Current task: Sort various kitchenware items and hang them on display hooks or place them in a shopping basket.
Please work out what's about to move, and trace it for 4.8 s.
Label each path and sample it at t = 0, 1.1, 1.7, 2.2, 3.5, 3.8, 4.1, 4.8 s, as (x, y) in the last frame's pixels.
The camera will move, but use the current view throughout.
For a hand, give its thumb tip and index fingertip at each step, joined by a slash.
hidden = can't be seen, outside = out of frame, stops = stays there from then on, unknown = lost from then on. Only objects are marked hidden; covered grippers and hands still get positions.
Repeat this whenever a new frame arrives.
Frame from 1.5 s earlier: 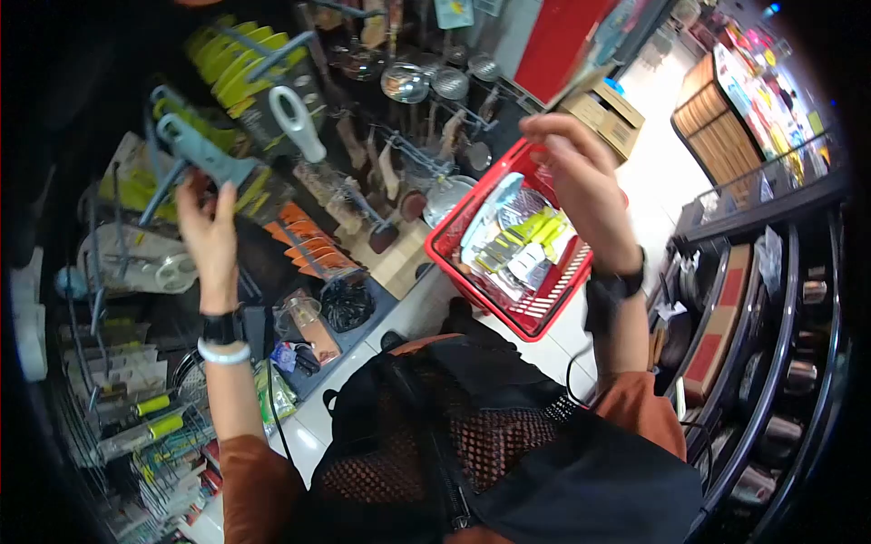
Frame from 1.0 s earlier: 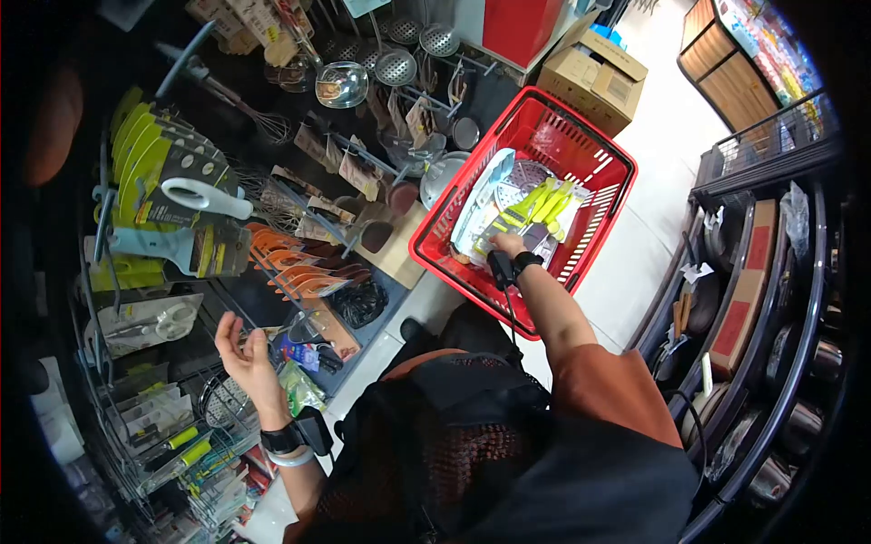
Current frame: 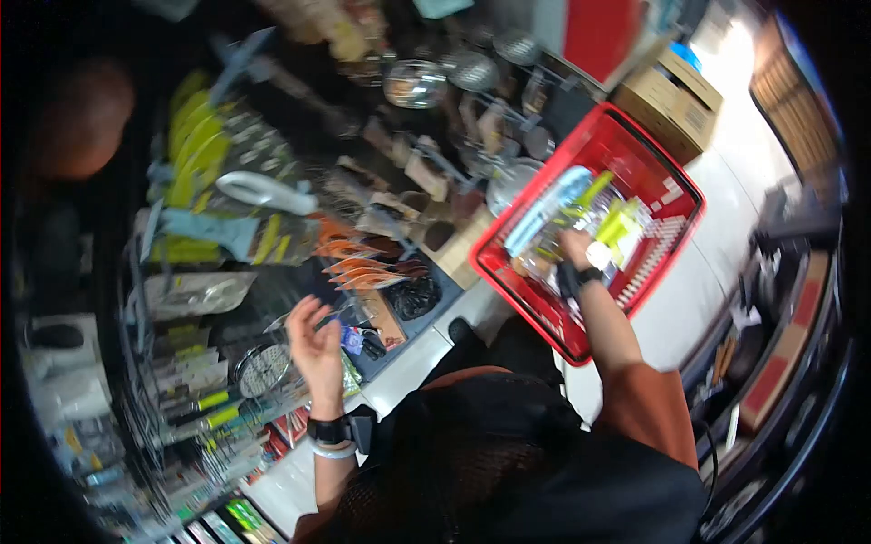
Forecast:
green-handled peeler with card sleeve: (565, 228) (262, 283) (251, 265) stops
light blue grater: (547, 211) (547, 211) (547, 211) (546, 209) (242, 414) (227, 422) (213, 426) (193, 424)
left hand: (338, 321)/(316, 297) (214, 304)/(216, 270) (250, 279)/(221, 257) (300, 326)/(270, 306) (232, 441)/(215, 416) (216, 446)/(206, 426) (203, 449)/(194, 430) (183, 446)/(172, 428)
right hand: (559, 226)/(561, 231) (354, 313)/(349, 293) (533, 245)/(542, 235) (526, 205)/(528, 218) (290, 418)/(281, 402) (272, 423)/(266, 414) (253, 425)/(249, 416) (231, 420)/(229, 411)

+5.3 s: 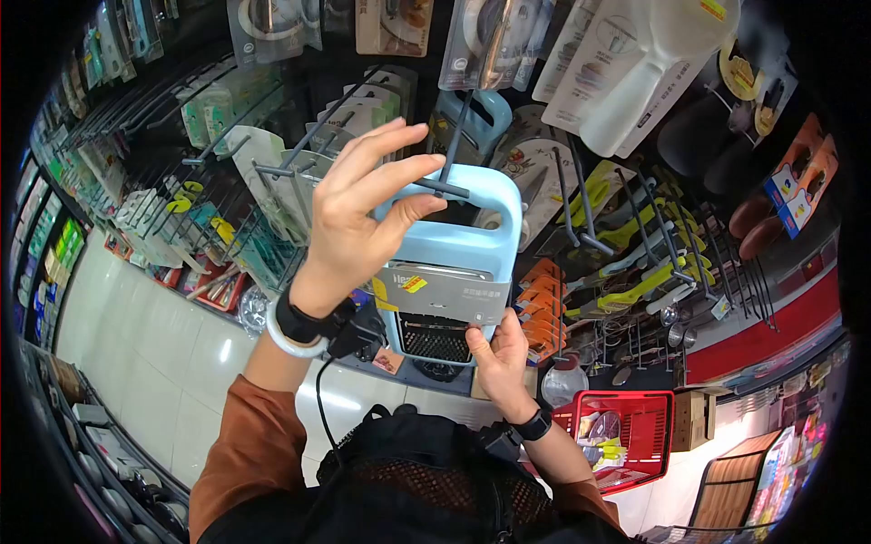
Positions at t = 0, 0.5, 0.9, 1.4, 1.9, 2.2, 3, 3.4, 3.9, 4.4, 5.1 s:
light blue grater: (446, 267) (451, 268) (456, 268) (458, 276) (451, 213) (439, 177) stops
green-handled spatula on card: hidden hidden hidden hidden hidden hidden hidden hidden (619, 440) (644, 437) (654, 388)
green-handled spatula on card: hidden hidden hidden hidden hidden hidden hidden hidden (613, 449) (635, 443) (648, 400)
green-handled spatula on card: hidden hidden hidden hidden hidden hidden hidden hidden (615, 455) (639, 451) (653, 406)
left hand: (429, 192)/(427, 141) (417, 165)/(448, 145) (453, 177)/(428, 97) (460, 205)/(441, 97) (453, 218)/(425, 103) (457, 248)/(451, 152) (436, 160)/(411, 139) (360, 138)/(347, 124) (423, 161)/(404, 147) (438, 234)/(410, 235) (643, 435)/(651, 411)
right hand: (471, 323)/(478, 318) (481, 324)/(487, 319) (490, 331)/(497, 324) (497, 336)/(504, 327) (470, 253)/(479, 247) (456, 221)/(472, 215) (585, 464)/(594, 466) (596, 442)/(596, 467) (597, 448)/(600, 471) (620, 454)/(623, 454) (620, 443)/(644, 411)

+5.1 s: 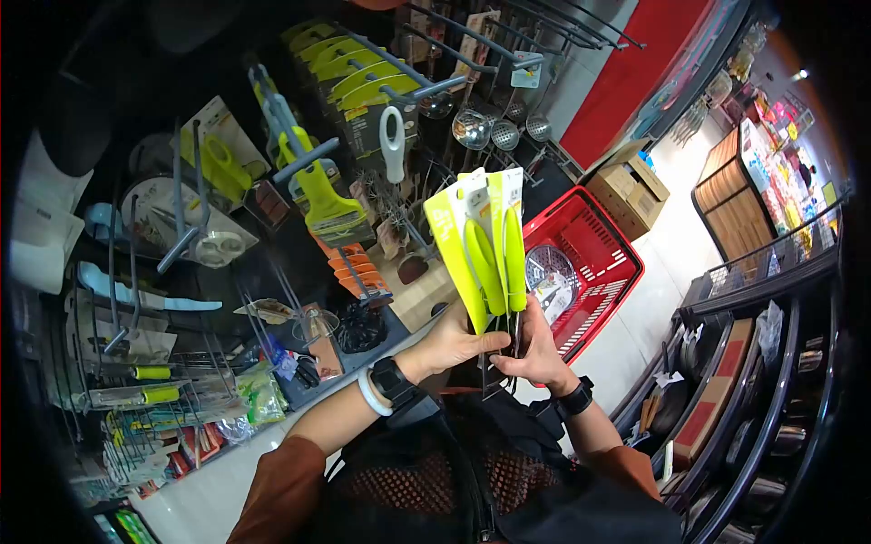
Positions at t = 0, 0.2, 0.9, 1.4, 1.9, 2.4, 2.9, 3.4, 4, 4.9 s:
green-handled spatula on card: (467, 279) (461, 274) (311, 303) (287, 282) (278, 262) (243, 192) (204, 202) stops
green-handled spatula on card: (491, 279) (499, 273) (424, 281) (369, 266) (395, 261) (357, 277) (335, 265) (293, 283) (262, 267) (182, 204)
green-handled spatula on card: (513, 275) (526, 270) (462, 256) (413, 243) (433, 238) (402, 255) (376, 254) (356, 258) (325, 252) (274, 270)
left hand: (507, 339)/(508, 289) (480, 330)/(478, 284) (340, 335)/(339, 314) (316, 324)/(308, 298) (310, 301)/(299, 279) (260, 224)/(256, 213) (263, 314)/(235, 267) (281, 298)/(269, 272) (247, 254)/(242, 234) (217, 290)/(193, 256)
right hand: (495, 354)/(507, 287) (497, 361)/(505, 289) (429, 365)/(407, 302) (366, 364)/(348, 277) (381, 363)/(370, 279) (385, 352)/(384, 302) (365, 340)/(376, 290) (346, 353)/(360, 294) (325, 351)/(343, 291) (314, 339)/(331, 275)

